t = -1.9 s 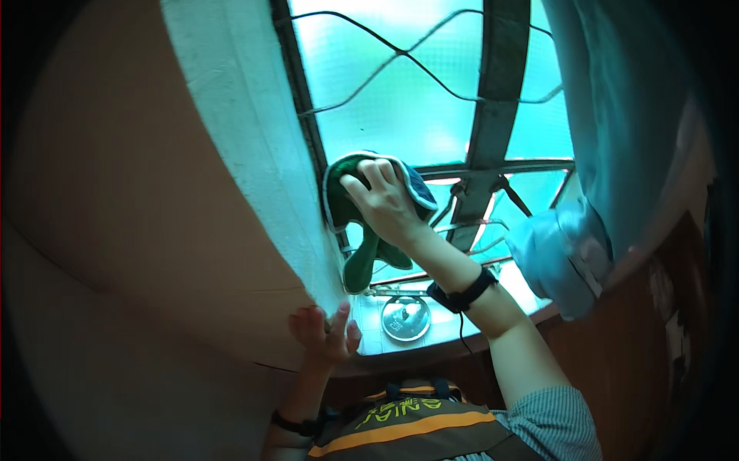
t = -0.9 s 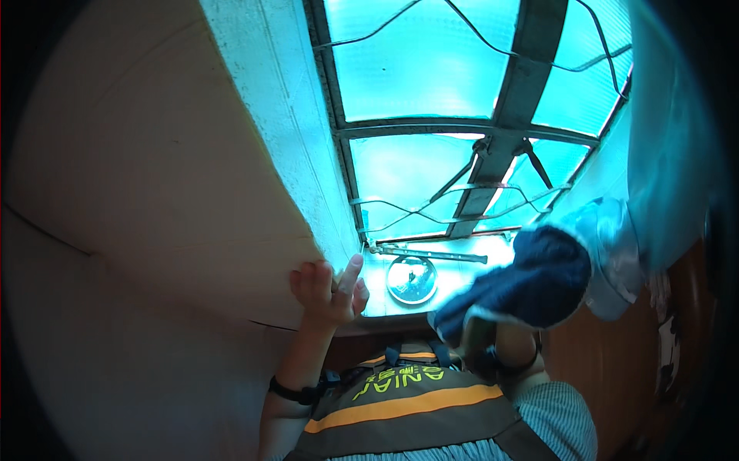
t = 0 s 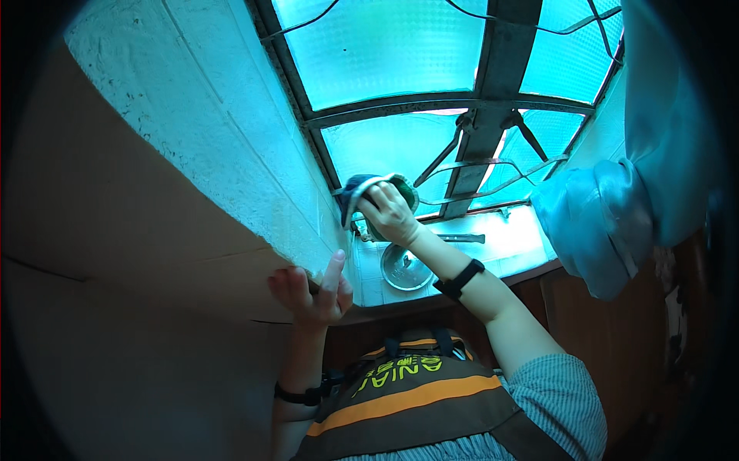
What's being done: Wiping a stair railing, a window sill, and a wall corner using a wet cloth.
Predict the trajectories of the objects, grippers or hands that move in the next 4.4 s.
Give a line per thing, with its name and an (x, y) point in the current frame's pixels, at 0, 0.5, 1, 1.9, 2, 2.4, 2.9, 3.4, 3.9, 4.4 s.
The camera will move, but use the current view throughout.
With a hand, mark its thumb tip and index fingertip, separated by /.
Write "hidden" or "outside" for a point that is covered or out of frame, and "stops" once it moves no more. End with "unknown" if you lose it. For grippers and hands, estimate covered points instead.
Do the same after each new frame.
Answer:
green and navy cloth: (369, 198) (420, 195) (479, 188) (504, 198) (477, 199) (498, 218) (538, 184) (533, 208) (526, 210) (512, 209)
right hand: (367, 205)/(358, 193) (421, 193)/(422, 186) (485, 172)/(487, 165) (520, 172)/(518, 159) (488, 171)/(484, 157) (521, 191)/(531, 178) (551, 169)/(554, 158) (546, 193)/(551, 180) (540, 189)/(539, 177) (526, 196)/(521, 180)

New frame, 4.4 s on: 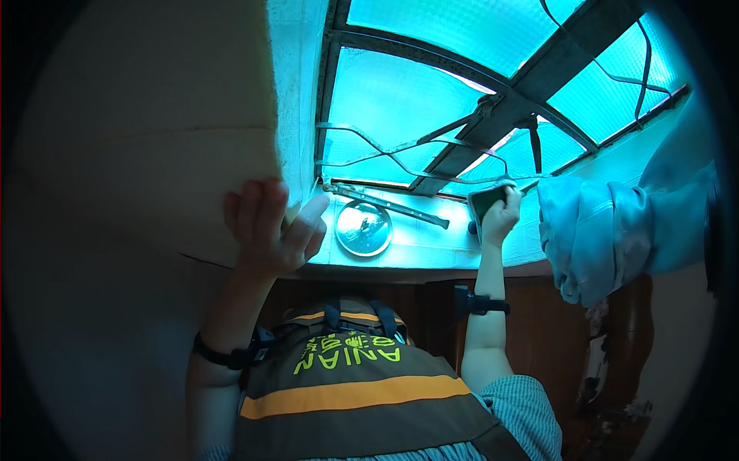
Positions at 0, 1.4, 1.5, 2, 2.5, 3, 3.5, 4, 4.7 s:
green and navy cloth: (485, 205) (425, 204) (424, 204) (421, 194) (476, 236) (464, 226) (366, 172) (386, 174) (495, 216)
left hand: (312, 211)/(322, 193) (316, 216)/(323, 197) (317, 214)/(323, 196) (306, 213)/(315, 194) (306, 210)/(306, 195) (306, 212)/(311, 194) (303, 212)/(312, 193) (303, 214)/(311, 194) (305, 218)/(310, 200)
right hand: (502, 198)/(502, 182) (412, 175)/(410, 165) (412, 173)/(407, 160) (431, 177)/(427, 165) (498, 223)/(492, 219) (469, 220)/(479, 215) (379, 176)/(369, 160) (368, 183)/(366, 174) (484, 217)/(491, 210)

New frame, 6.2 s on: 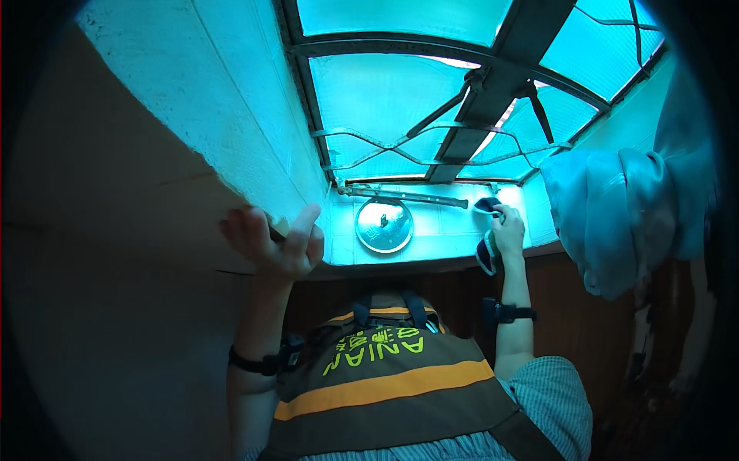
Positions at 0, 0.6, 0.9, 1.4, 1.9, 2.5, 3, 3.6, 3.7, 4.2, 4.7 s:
green and navy cloth: (487, 233) (434, 208) (485, 214) (470, 231) (460, 236) (402, 232) (392, 248) (507, 262) (508, 264) (519, 275) (690, 180)
round metal tin: (385, 225) (385, 225) (385, 225) (385, 226) (382, 240) (358, 289) (346, 293) (374, 239) (370, 234) (377, 231) (377, 231)
left hand: (310, 220)/(305, 203) (305, 223)/(309, 205) (306, 225)/(306, 206) (379, 261)/(380, 247) (364, 265)/(363, 263) (334, 327)/(339, 318) (327, 328)/(329, 324) (360, 265)/(360, 263) (357, 260)/(357, 257) (358, 258)/(365, 240) (212, 260)/(94, 292)
right hand: (495, 217)/(496, 203) (427, 197)/(417, 186) (490, 204)/(485, 195) (468, 234)/(474, 220) (453, 253)/(451, 233) (368, 228)/(360, 211) (353, 266)/(344, 253) (510, 239)/(510, 223) (518, 235)/(519, 222) (535, 252)/(532, 243) unknown

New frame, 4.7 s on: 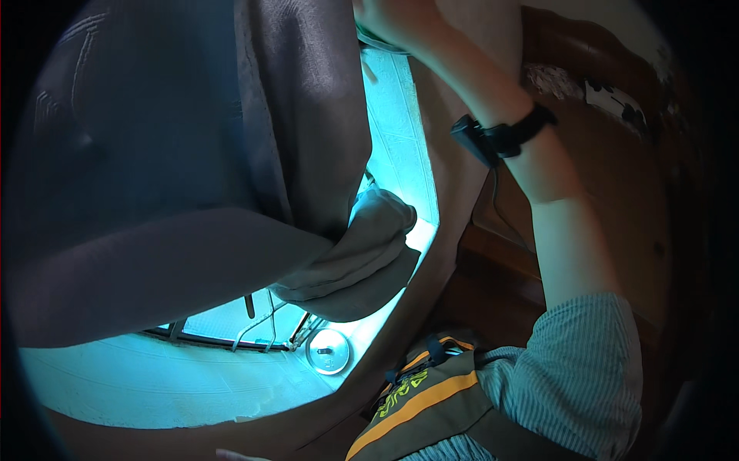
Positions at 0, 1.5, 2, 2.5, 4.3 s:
green and navy cloth: (379, 41) (356, 106) (391, 212) (414, 291) (282, 458)
left hand: (215, 454)/outside (223, 405)/(195, 436) (226, 413)/(193, 445) (235, 427)/(198, 448) outside/(280, 445)
right hand: outside (340, 129)/(338, 106) (397, 223)/(395, 212) (408, 290)/(405, 283) (326, 459)/outside

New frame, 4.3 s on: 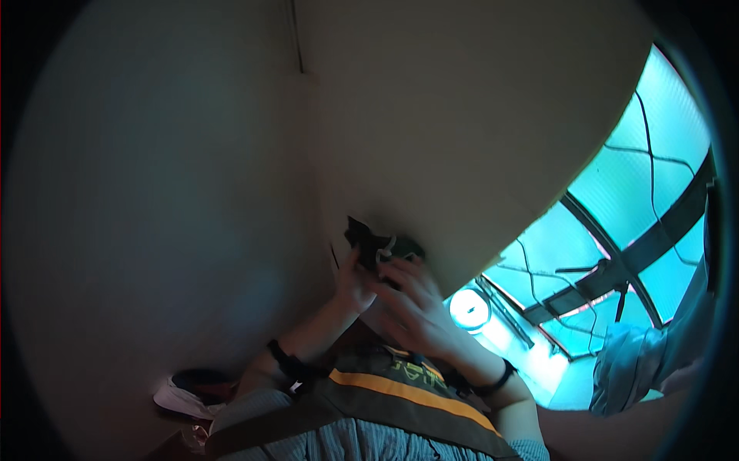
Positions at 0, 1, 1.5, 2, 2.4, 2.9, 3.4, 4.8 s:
green and navy cloth: (381, 248) (361, 204) (323, 152) (351, 221) (326, 71) outside outside (421, 190)
left hand: (355, 244)/(385, 241) (366, 190)/(355, 175) (330, 128)/(319, 107) (347, 188)/(341, 178) (341, 22)/outside unknown
right hand: (389, 309)/(383, 286) (504, 232)/(547, 213) (507, 240)/(549, 221) (501, 229)/(543, 209) (495, 229)/(535, 212) (477, 241)/(519, 223) (483, 237)/(525, 219) (536, 337)/(570, 306)

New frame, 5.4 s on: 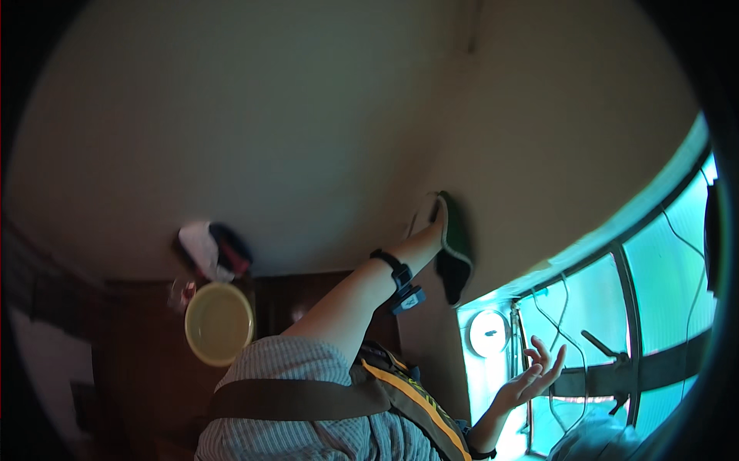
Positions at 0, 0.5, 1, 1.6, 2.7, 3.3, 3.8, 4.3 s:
green and navy cloth: (451, 244) (310, 311) (226, 336) (221, 342) (235, 330) (234, 337) (228, 333) (237, 332)
left hand: (469, 228)/(473, 216) (322, 294)/(318, 300) (218, 326)/(223, 326) (219, 352)/(224, 354) (235, 338)/(234, 339) (231, 334)/(238, 330) (235, 345)/(227, 348) (237, 340)/(232, 342)
right hand: (538, 361)/(561, 341) (459, 355)/(455, 340) (304, 338)/(304, 325) (243, 325)/(240, 320) (242, 327)/(233, 320) (223, 328)/(224, 325) (235, 324)/(226, 325) (242, 320)/(239, 320)

